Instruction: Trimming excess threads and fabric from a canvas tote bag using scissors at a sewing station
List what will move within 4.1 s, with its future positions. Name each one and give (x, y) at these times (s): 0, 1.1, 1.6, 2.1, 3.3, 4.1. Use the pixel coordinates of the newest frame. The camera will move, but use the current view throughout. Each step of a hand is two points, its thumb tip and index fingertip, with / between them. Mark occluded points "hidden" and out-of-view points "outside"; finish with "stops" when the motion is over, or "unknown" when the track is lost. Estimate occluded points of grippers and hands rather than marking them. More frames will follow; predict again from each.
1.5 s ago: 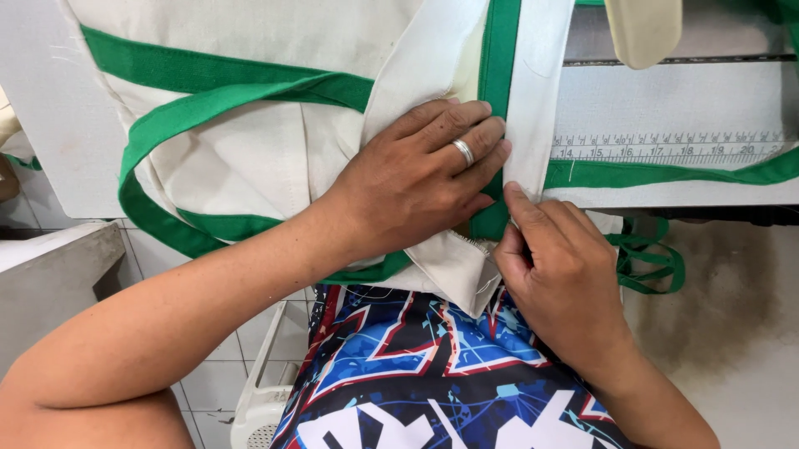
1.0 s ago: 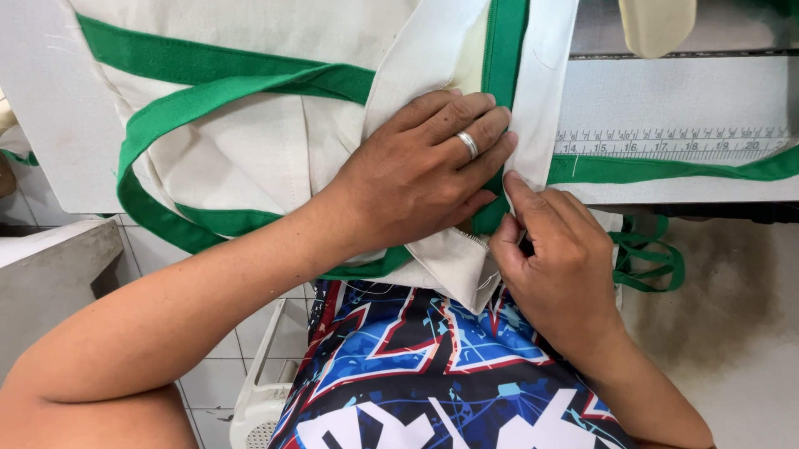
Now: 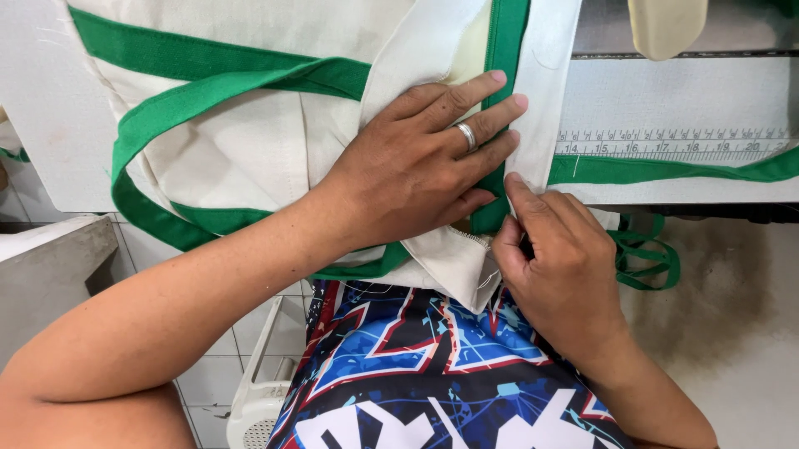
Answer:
left hand: (490, 192)/(513, 138) (499, 154)/(489, 134) (501, 167)/(501, 108) (504, 164)/(484, 113) (502, 192)/(459, 152) (495, 164)/(470, 141)
right hand: (519, 211)/(511, 175) (506, 220)/(495, 176) (525, 27)/(538, 23) (522, 44)/(515, 35) (497, 133)/(519, 144) (487, 131)/(528, 148)

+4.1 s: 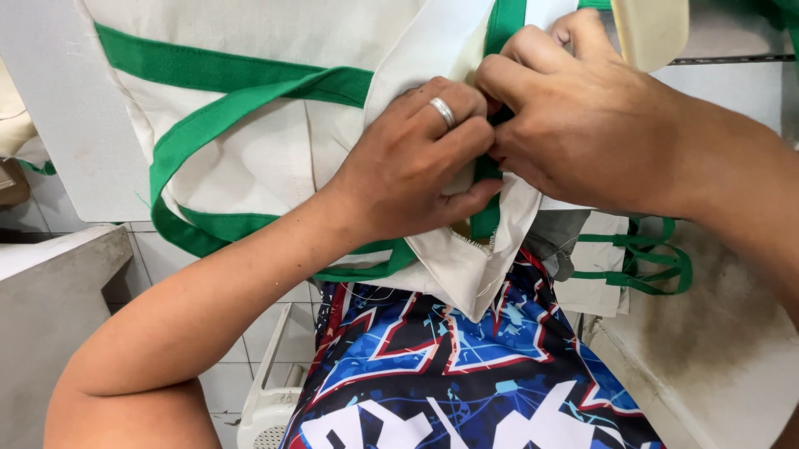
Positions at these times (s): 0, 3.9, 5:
cream canvas tote bag with green handles: (331, 130) (362, 91) (344, 74)
left hand: (504, 172)/(479, 150) (516, 96)/outside (485, 192)/(487, 104)
right hand: (496, 139)/(536, 155) (548, 34)/outside (505, 240)/(508, 229)

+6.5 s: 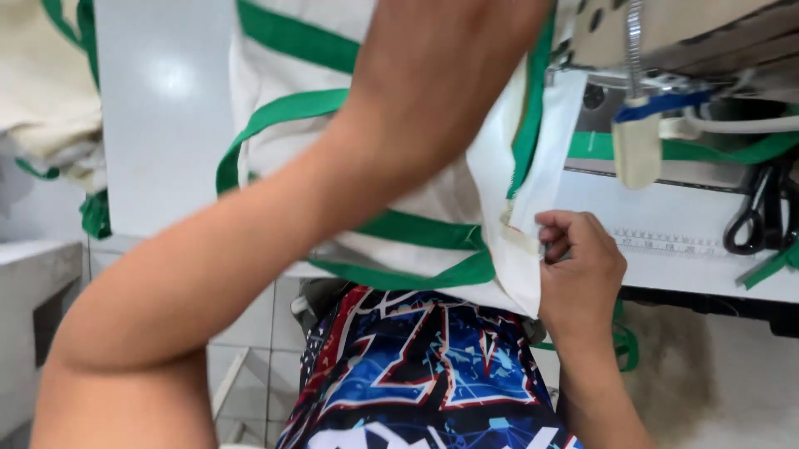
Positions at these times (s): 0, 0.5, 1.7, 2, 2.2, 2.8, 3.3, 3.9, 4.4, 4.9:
cream canvas tote bag with green handles: (362, 100) (405, 119) (425, 137) (421, 140) (420, 139) (418, 133) (413, 124) (409, 127) (402, 127) (402, 129)
left hand: (492, 43)/(541, 39) (512, 202)/(508, 210) (546, 245)/(547, 219) (542, 248)/(551, 215) (540, 250)/(552, 213) (513, 195)/(541, 202) (563, 167)/(525, 188) (543, 161)/(523, 176) (544, 193)/(546, 142) (533, 192)/(551, 136)
right hand: (523, 234)/(542, 219) (530, 240)/(545, 239) (548, 236)/(555, 232) (541, 237)/(550, 233) (539, 235)/(547, 233) (535, 235)/(543, 236) (547, 238)/(552, 245) (546, 247)/(529, 222) (535, 243)/(522, 226) (529, 246)/(520, 229)

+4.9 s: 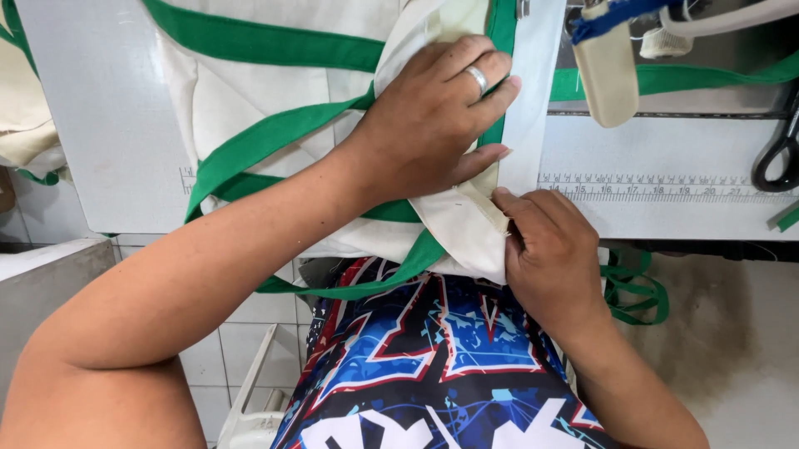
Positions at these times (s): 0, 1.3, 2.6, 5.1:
cream canvas tote bag with green handles: (350, 94) (341, 113) (337, 66) hidden
left hand: (507, 147)/(515, 79) (517, 140)/(517, 61) unknown
right hand: (509, 208)/(496, 190) (526, 96)/(533, 55) (541, 63)/(547, 16) unknown

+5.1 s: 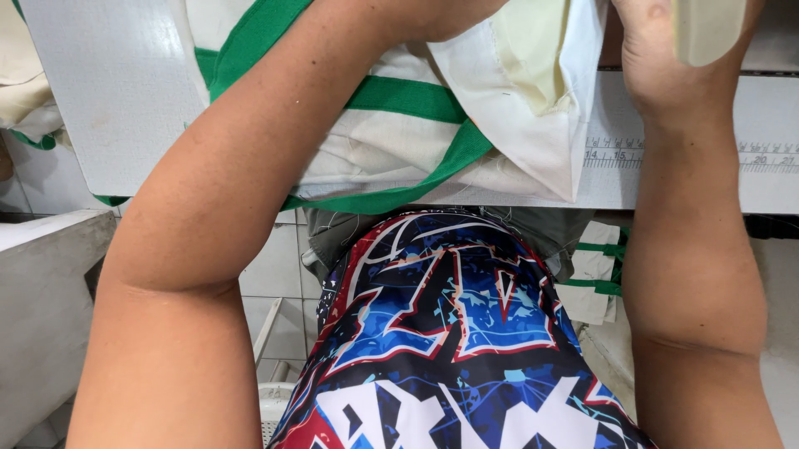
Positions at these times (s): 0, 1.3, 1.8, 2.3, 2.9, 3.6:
cream canvas tote bag with green handles: hidden hidden (415, 95) (414, 108) (410, 118) (410, 115)

